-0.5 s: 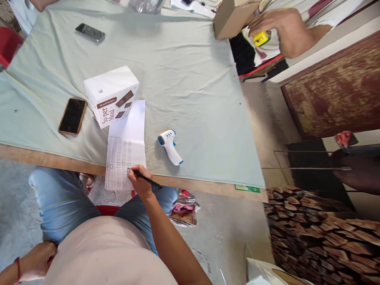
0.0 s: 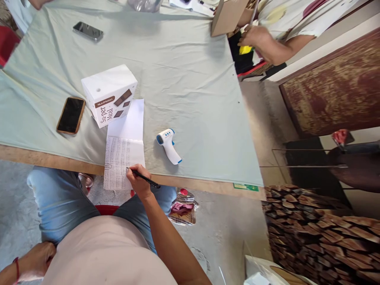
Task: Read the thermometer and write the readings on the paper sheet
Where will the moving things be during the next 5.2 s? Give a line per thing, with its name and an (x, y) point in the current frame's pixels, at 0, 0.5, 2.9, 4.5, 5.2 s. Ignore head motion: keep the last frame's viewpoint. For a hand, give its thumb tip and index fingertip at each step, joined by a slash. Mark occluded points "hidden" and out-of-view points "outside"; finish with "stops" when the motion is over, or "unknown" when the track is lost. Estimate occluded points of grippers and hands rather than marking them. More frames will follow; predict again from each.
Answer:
black pen: (145, 178) (147, 178) (149, 177) (145, 158) (145, 158)
white and blue infrared thermometer: (169, 146) (169, 146) (169, 146) (159, 139) (122, 137)
white Super Meal box: (110, 95) (110, 95) (110, 95) hidden (103, 112)
right hand: (130, 170)/(129, 172) (131, 170)/(130, 172) (132, 169)/(132, 172) (160, 152)/(164, 142) (121, 147)/(122, 151)

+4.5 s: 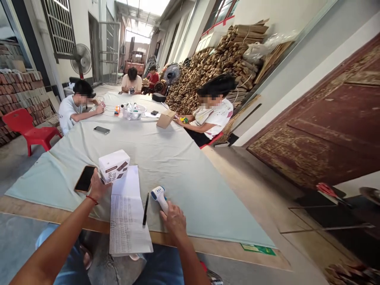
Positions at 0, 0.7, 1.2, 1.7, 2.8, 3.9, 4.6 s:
black pen: (145, 210) (145, 210) (145, 210) hidden (151, 209) (155, 236) (156, 234)
white and blue infrared thermometer: (160, 198) (129, 192) (127, 191) hidden (172, 212) stops
right hand: (164, 211)/(166, 202) (128, 201)/(130, 205) (126, 198)/(127, 205) unknown

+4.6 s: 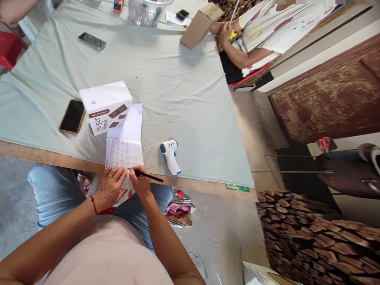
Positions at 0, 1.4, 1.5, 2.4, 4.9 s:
black pen: (148, 176) (147, 175) (147, 175) (151, 177) (134, 83)
printed paper record sheets: (125, 148) (125, 148) (125, 148) (123, 150) (125, 126)
left hand: (125, 188)/(129, 173) (125, 188)/(127, 172) (125, 188)/(127, 172) (124, 191)/(126, 173) (115, 130)/(114, 120)
right hand: (132, 170)/(131, 172) (133, 170)/(131, 171) (132, 170)/(132, 172) (144, 161)/(140, 158) (133, 79)/(135, 80)

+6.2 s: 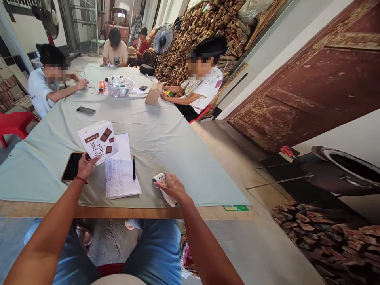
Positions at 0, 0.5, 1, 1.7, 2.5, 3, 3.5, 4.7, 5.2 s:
black pen: (134, 169) (134, 169) (134, 169) (134, 169) (134, 169) (135, 166) (142, 175) (141, 182) (140, 182)
white and blue infrared thermometer: (163, 185) (150, 178) (115, 168) (135, 168) (153, 169) (162, 175) stops
white Super Meal box: (99, 142) (106, 152) (107, 152) (106, 152) (105, 153) (105, 151) (105, 148) stops
left hand: (100, 156)/(95, 153) (98, 163)/(98, 160) (100, 165)/(97, 160) stops
right hand: (155, 182)/(162, 173) (147, 177)/(143, 179) (110, 172)/(113, 176) unknown

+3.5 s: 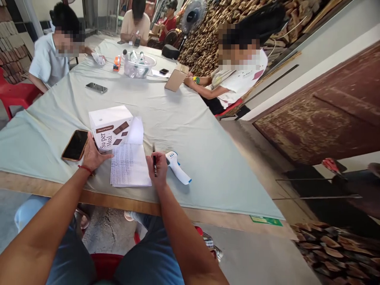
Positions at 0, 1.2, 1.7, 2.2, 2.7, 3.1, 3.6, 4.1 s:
black pen: (154, 161) (151, 170) (150, 170) (151, 170) (151, 170) (153, 170) (153, 169) (141, 166)
right hand: (148, 157)/(149, 153) (135, 168)/(136, 170) (136, 168)/(136, 170) (136, 168)/(137, 170) (137, 167)/(139, 169) (138, 168)/(139, 170) (137, 168)/(139, 170) (149, 159)/(141, 151)

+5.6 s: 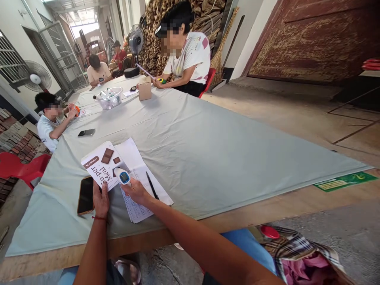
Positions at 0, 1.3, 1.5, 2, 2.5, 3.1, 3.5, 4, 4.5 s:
black pen: (152, 186) (152, 186) (152, 186) (156, 190) (167, 184) (166, 189) stops
white and blue infrared thermometer: (123, 177) (163, 158) (177, 157) (187, 168) stops
white Super Meal box: (104, 165) (107, 168) (107, 166) (109, 167) (112, 168) stops
left hand: (104, 182)/(101, 175) (112, 184)/(102, 174) (113, 184)/(103, 175) (116, 185)/(104, 175) (117, 187)/(105, 176) unknown
right hand: (120, 184)/(125, 189) (160, 169)/(160, 160) (176, 165)/(179, 158) (153, 180)/(148, 182) (150, 190)/(152, 190) (151, 195)/(153, 196) stops

